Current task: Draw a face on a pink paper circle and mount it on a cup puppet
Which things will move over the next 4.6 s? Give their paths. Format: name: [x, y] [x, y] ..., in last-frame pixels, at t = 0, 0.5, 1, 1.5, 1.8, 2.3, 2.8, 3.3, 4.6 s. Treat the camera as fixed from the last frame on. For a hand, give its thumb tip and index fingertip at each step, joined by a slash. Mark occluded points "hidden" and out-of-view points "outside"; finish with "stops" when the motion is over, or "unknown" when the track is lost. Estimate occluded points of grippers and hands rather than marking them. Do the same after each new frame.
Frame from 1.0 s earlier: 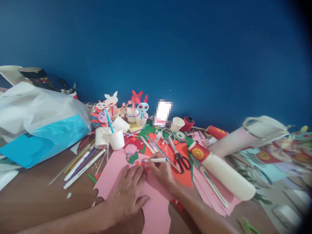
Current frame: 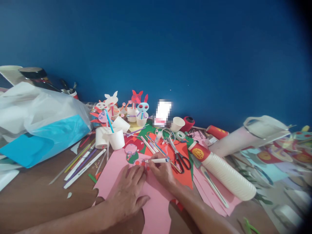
right hand: [150, 160]/[151, 163] [152, 160]/[153, 162] [151, 160]/[152, 164] [152, 160]/[152, 162] [153, 158]/[154, 161] [156, 156]/[153, 153] [153, 158]/[151, 160] [152, 159]/[151, 163] [155, 156]/[154, 155]

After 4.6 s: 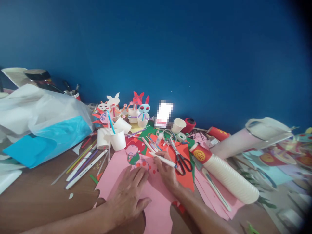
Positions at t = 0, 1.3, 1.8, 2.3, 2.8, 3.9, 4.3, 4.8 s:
white marker pen: [165, 161] [164, 166] [158, 161] [160, 161] [159, 162] stops
right hand: [157, 158]/[155, 157] [158, 161]/[151, 161] [152, 160]/[151, 161] [152, 159]/[154, 164] [152, 160]/[152, 163] [148, 161]/[148, 163] [147, 162]/[148, 165] [150, 160]/[150, 163]

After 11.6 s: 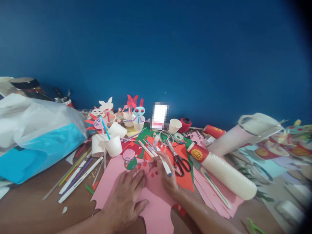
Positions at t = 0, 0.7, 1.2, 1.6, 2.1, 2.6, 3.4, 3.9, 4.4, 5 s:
white marker pen: [165, 165] [157, 174] [154, 175] [151, 171] [150, 170] [150, 179] [156, 170] [154, 171] [154, 171] [151, 165]
pink paper circle face with red eyes: [143, 166] [143, 166] [143, 165] [143, 165] [144, 166] [141, 168] [136, 167] [138, 170] [138, 170] [127, 160]
left hand: [143, 199]/[147, 178] [144, 199]/[146, 179] [137, 183]/[143, 179] [140, 179]/[138, 196] [140, 173]/[140, 188] [142, 176]/[148, 172] [138, 173]/[139, 169] [140, 174]/[141, 171] [143, 174]/[143, 177] [134, 167]/[134, 166]
right hand: [159, 159]/[155, 155] [153, 170]/[148, 171] [149, 171]/[146, 170] [151, 170]/[146, 170] [148, 169]/[144, 168] [148, 177]/[140, 174] [148, 170]/[148, 167] [148, 172]/[146, 166] [148, 172]/[147, 164] [144, 183]/[145, 159]

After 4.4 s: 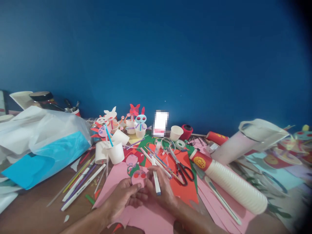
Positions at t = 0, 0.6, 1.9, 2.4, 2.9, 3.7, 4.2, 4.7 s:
white marker pen: [156, 179] [152, 173] [149, 168] [140, 170] [143, 173] [146, 178] [149, 181] [148, 178]
pink paper circle face with red eyes: [139, 177] [129, 166] [146, 179] [142, 168] [146, 178] [152, 185] [154, 190] [152, 188]
dark blue marker cap: hidden hidden hidden hidden hidden [171, 150] [162, 160] [160, 164]
left hand: [144, 181]/[144, 185] [135, 174]/[135, 173] [146, 178]/[149, 180] [143, 169]/[143, 176] [145, 178]/[144, 170] [152, 188]/[155, 193] [153, 191]/[158, 199] [150, 187]/[156, 189]
right hand: [149, 179]/[148, 171] [145, 191]/[146, 166] [152, 177]/[145, 174] [157, 170]/[155, 178] [189, 146]/[185, 147] [174, 151]/[171, 148] [166, 159]/[165, 157] [164, 161]/[162, 162]

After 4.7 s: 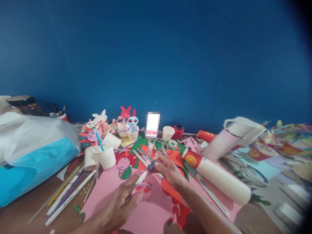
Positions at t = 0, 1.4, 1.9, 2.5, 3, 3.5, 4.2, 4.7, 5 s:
white marker pen: [138, 182] [138, 184] [141, 183] [141, 183] [141, 183] [137, 185] [164, 163] [175, 173] [175, 173]
pink paper circle face with red eyes: [143, 191] [143, 185] [123, 159] [137, 168] [142, 162] [131, 164] [129, 160] [138, 169] [139, 171]
dark blue marker cap: [151, 166] [148, 171] [184, 176] stops
left hand: [142, 191]/[147, 192] [144, 184]/[140, 193] [126, 159]/[125, 168] [141, 173]/[137, 180] [139, 172]/[136, 183] [130, 165]/[128, 170] [127, 161]/[124, 169] [134, 168]/[129, 179] [135, 171]/[129, 180]
right hand: [155, 162]/[153, 164] [149, 171]/[150, 171] [157, 171]/[155, 174] [144, 170]/[146, 175] [147, 163]/[150, 169] [145, 175]/[142, 177] [170, 161]/[169, 166] [149, 170]/[148, 177] [143, 177]/[148, 184]

